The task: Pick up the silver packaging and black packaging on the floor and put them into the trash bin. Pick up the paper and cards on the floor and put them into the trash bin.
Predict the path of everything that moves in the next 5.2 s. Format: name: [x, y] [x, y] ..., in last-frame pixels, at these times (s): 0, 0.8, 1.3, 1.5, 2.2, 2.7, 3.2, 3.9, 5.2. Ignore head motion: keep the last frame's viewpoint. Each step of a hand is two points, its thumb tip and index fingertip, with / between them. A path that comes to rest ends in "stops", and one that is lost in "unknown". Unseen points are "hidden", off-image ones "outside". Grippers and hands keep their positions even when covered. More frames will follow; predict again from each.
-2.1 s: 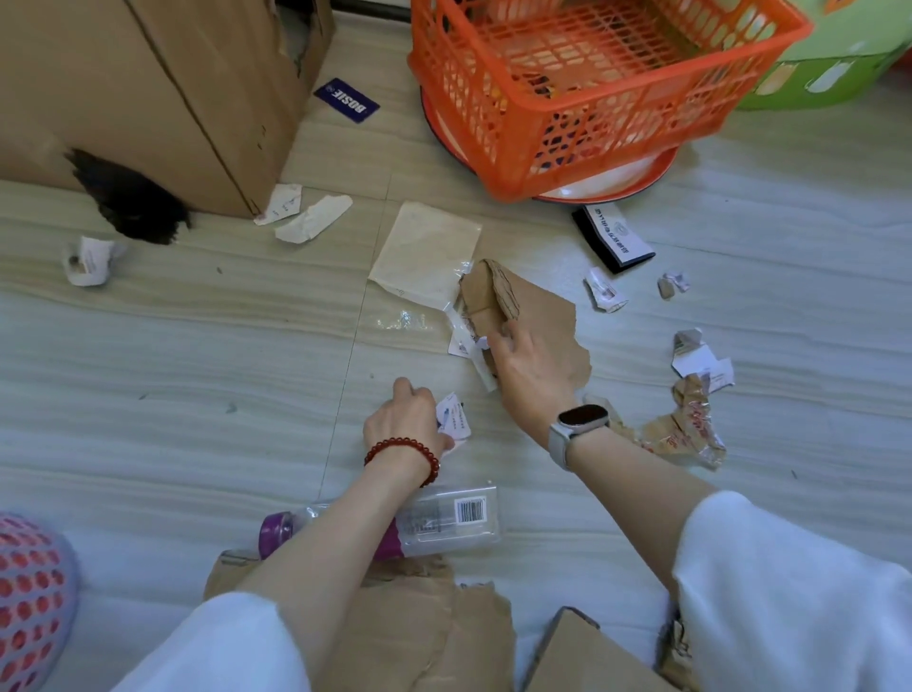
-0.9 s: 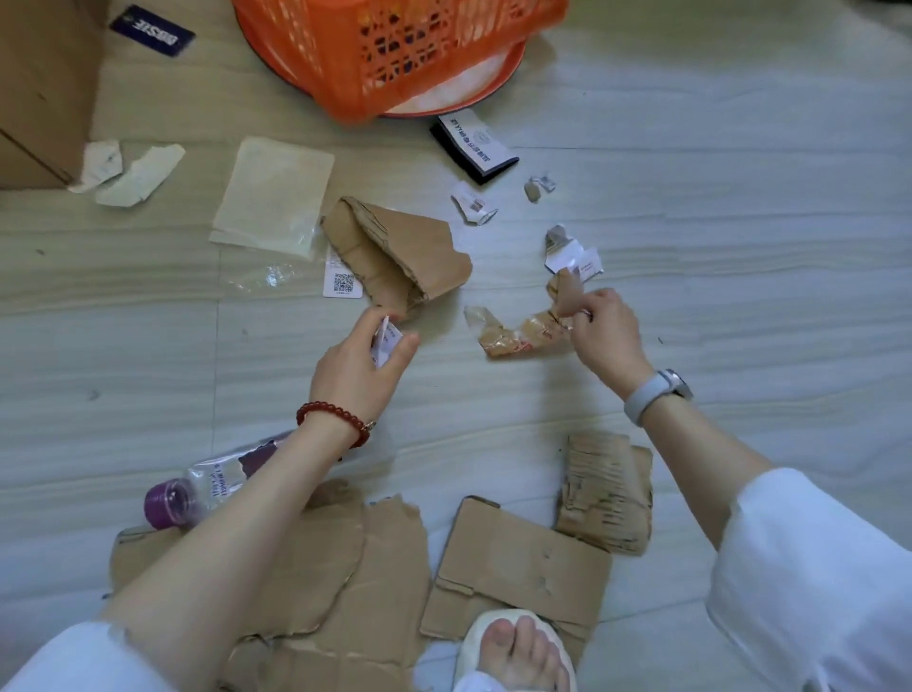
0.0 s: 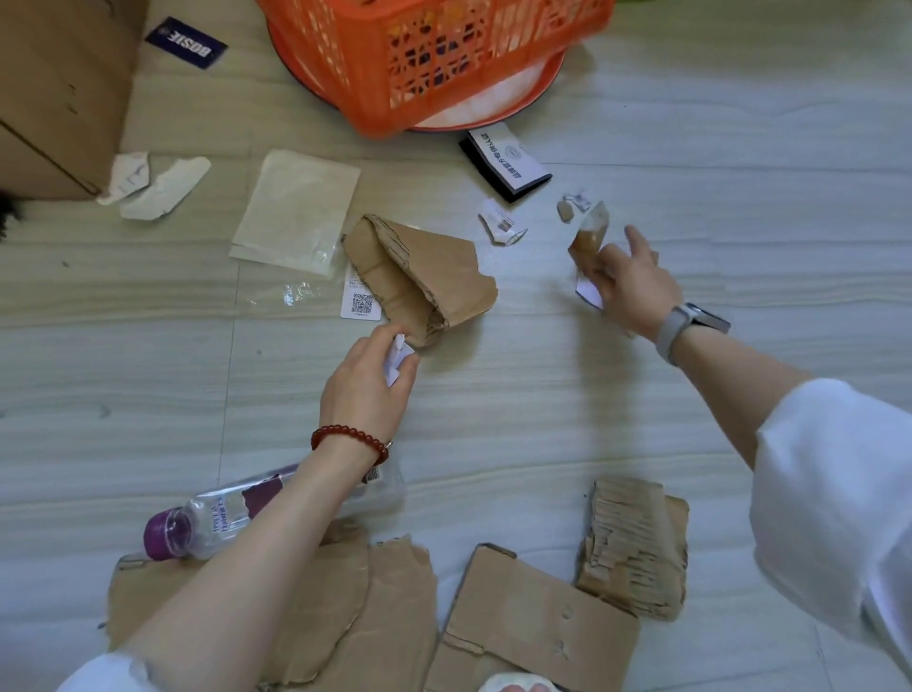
white printed paper scrap: [398, 357] [15, 179] outside outside stops
crumpled brown and silver wrapper: [589, 241] [217, 101] hidden hidden outside outside outside hidden hidden
crumpled white and silver packaging: [589, 291] [264, 182] hidden outside outside stops
left hand: [411, 351]/[407, 330] outside unknown
right hand: [591, 277]/[601, 275] [237, 186]/[227, 179] unknown

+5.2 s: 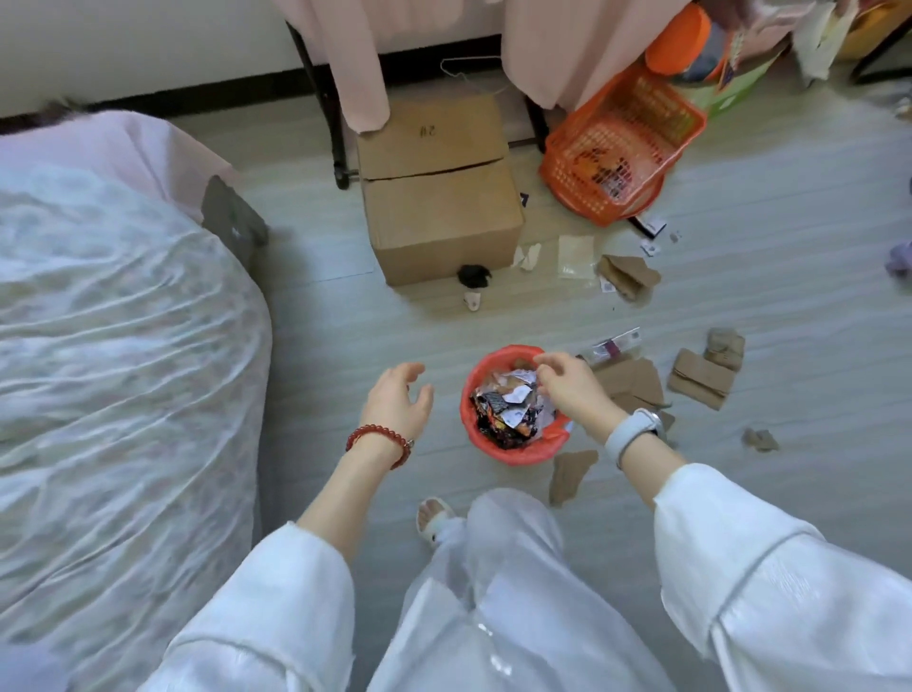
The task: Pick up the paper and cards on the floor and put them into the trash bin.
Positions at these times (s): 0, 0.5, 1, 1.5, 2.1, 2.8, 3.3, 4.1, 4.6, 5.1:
black crumpled packaging: [473, 275] [473, 275] [473, 275] [486, 277] [497, 293] [543, 383] stops
small curled white paper: [473, 300] [473, 300] [473, 300] [470, 306] [504, 327] [526, 407] stops
blue BOSIE card: [523, 200] [523, 200] [523, 200] [523, 200] [523, 200] [523, 200] [523, 200] [519, 204] [530, 229] [548, 231]
long white paper scrap: [532, 257] [532, 257] [532, 257] [532, 257] [532, 257] [532, 257] [532, 257] [548, 263] [554, 269] [552, 261]
short white paper scrap: [519, 257] [519, 257] [519, 257] [519, 257] [519, 257] [519, 257] [519, 257] [532, 261] [537, 267] [539, 259]
left hand: [426, 382]/[420, 363] [416, 220]/[419, 214] [471, 238]/[486, 238] [479, 283]/[487, 285] [495, 288]/[505, 291] [516, 327]/[536, 323] [553, 207]/[557, 207] [513, 217]/[523, 202] [526, 229]/[534, 220] [545, 230]/[547, 230]
right hand: [540, 367]/[530, 361] [495, 250]/[493, 251] [507, 275]/[510, 273] [467, 305]/[479, 305] [504, 320]/[505, 319] [528, 367]/[532, 375] [577, 266]/[583, 268] [531, 274]/[539, 265] [532, 282]/[546, 270] [550, 261]/[544, 263]

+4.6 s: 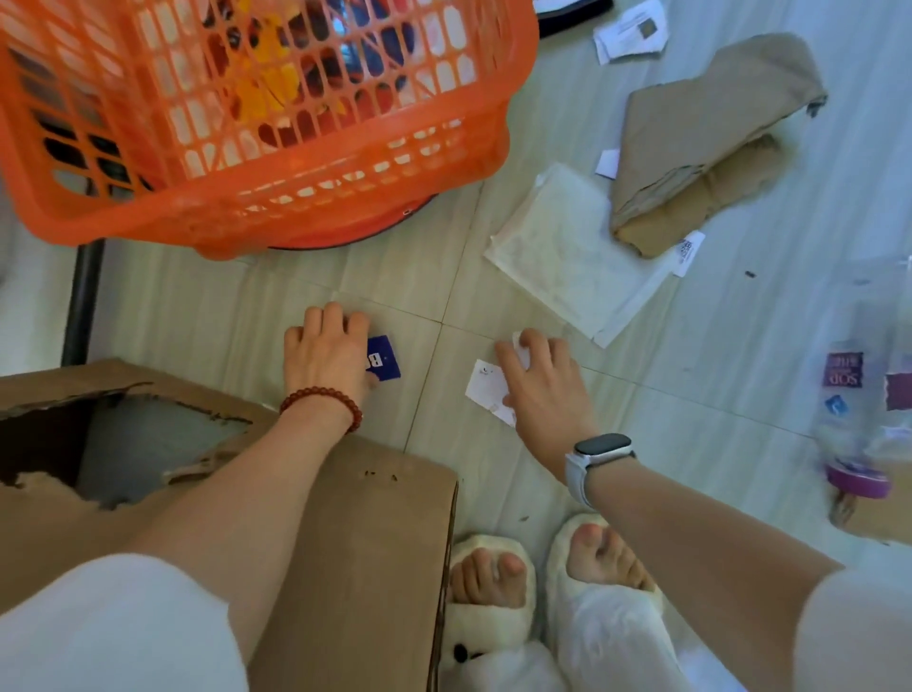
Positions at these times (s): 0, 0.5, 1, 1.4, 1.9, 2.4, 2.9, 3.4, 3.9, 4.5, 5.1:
blue BOSIE card: [375, 360] [416, 335] [461, 308] [553, 240] [499, 320] [451, 352] hidden hidden outside stops
long white paper scrap: [520, 350] [507, 358] [520, 374] [601, 352] [573, 389] [554, 416] outside outside outside hidden hidden
short white paper scrap: [489, 388] [481, 392] [514, 416] [596, 387] [564, 425] [541, 441] outside outside outside hidden hidden
flat translucent white pouch: [577, 254] [577, 254] [577, 254] [597, 263] [563, 294] [515, 307] hidden hidden outside hidden hidden
left hand: [370, 369]/[354, 327] [407, 332]/[410, 332] [466, 303]/[453, 305] [553, 256]/[529, 226] [505, 295]/[480, 235] [465, 315]/[426, 264] unknown
right hand: [528, 433]/[515, 376] [511, 381]/[493, 373] [551, 427]/[536, 408] [627, 405]/[623, 366] [598, 454]/[602, 417] [580, 462]/[575, 434] outside outside outside unknown

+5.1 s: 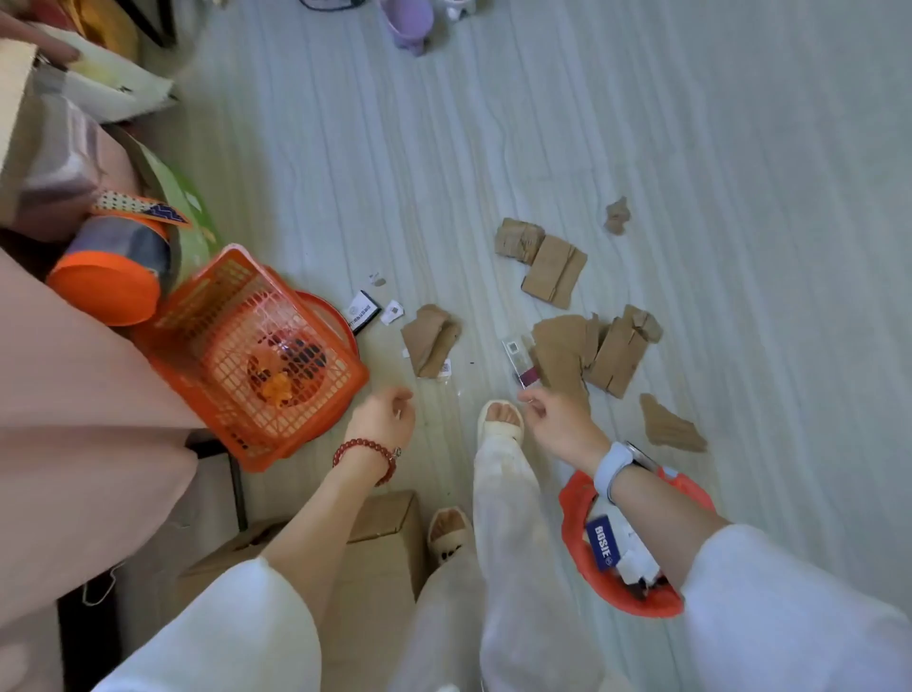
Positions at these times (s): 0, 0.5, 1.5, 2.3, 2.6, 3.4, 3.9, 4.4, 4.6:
white QR code tag: [445, 370] [445, 370] [445, 370] [445, 370] [430, 372] [427, 349] [446, 334] [456, 326] [455, 329]
torn white label: [406, 353] [406, 353] [406, 353] [426, 340] [429, 338] [421, 341] [437, 327] stops
black-bordered white card: [362, 311] [362, 311] [362, 311] [362, 311] [362, 311] [358, 312] [397, 316] stops
left hand: [405, 401]/[409, 391] [409, 366]/[404, 358] [415, 335]/[414, 323] [402, 343]/[402, 332] [395, 339]/[393, 324] [385, 318]/[370, 301] [401, 320]/[395, 307] [398, 320]/[387, 304] [397, 324]/[387, 307]
right hand: [528, 406]/[518, 397] [481, 347]/[478, 339] [446, 358]/[447, 353] [437, 339]/[441, 340] [449, 383]/[441, 373] [441, 351]/[438, 342] [453, 337]/[449, 328] [463, 320]/[454, 316] [457, 323]/[444, 319]

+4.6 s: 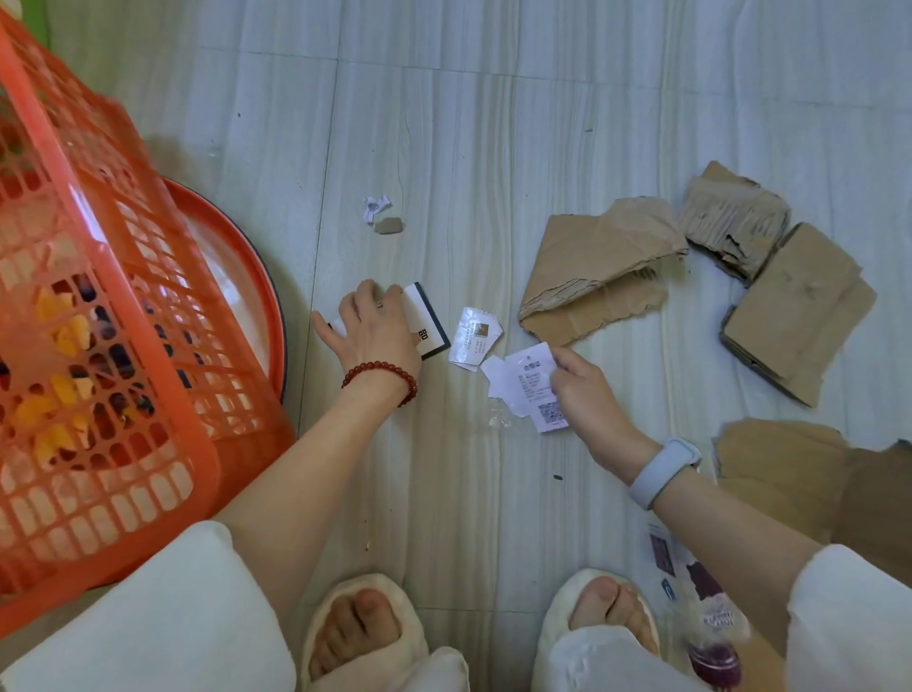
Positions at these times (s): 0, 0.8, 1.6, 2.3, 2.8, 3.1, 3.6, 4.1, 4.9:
white QR code tag: [542, 387] [479, 414] [617, 348] [599, 357] [595, 299] [582, 237] [581, 242] [624, 237] hidden
torn white label: [503, 382] [469, 402] [598, 331] [584, 341] [580, 290] [564, 240] [562, 254] [592, 250] hidden
black-bordered white card: [410, 324] [398, 357] [486, 385] [470, 425] [427, 276] [402, 245] [419, 272] [434, 275] hidden
left hand: [403, 332]/[391, 288] [404, 346]/[374, 311] [490, 359]/[489, 321] [461, 382]/[476, 349] [389, 257]/[393, 215] [392, 207]/[389, 171] [396, 249]/[396, 223] [396, 261]/[399, 243] unknown
right hand: [552, 373]/[523, 354] [485, 413]/[494, 397] [579, 344]/[608, 364] [570, 356]/[584, 375] [566, 301]/[578, 318] [551, 261]/[563, 279] [548, 276]/[562, 292] [567, 279]/[573, 294] unknown

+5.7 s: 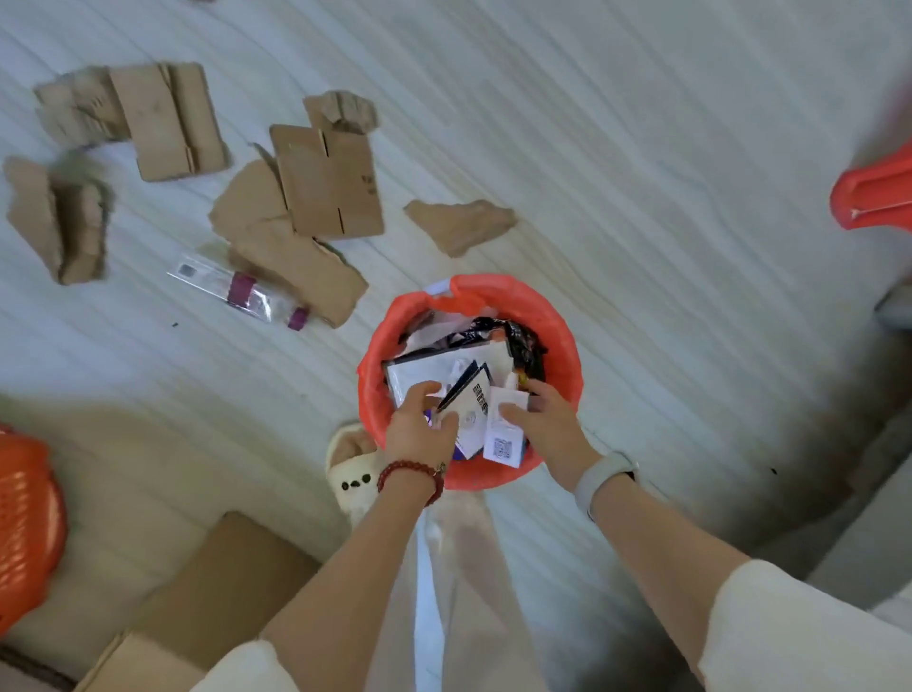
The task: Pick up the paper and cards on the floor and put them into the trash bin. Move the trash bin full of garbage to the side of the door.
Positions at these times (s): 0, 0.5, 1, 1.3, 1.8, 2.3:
trash bin with red liner: [470, 381] [472, 379] [462, 388] [436, 268] hidden hidden
white QR code tag: [506, 428] [486, 419] stops
black-bordered white card: [467, 407] [456, 387] stops
left hand: [448, 411]/[438, 386] [407, 322]/[371, 290] [391, 304]/[371, 258] outside unknown
right hand: [504, 408]/[512, 388] [533, 379]/[584, 341] [580, 374]/[607, 318] [795, 161]/outside unknown

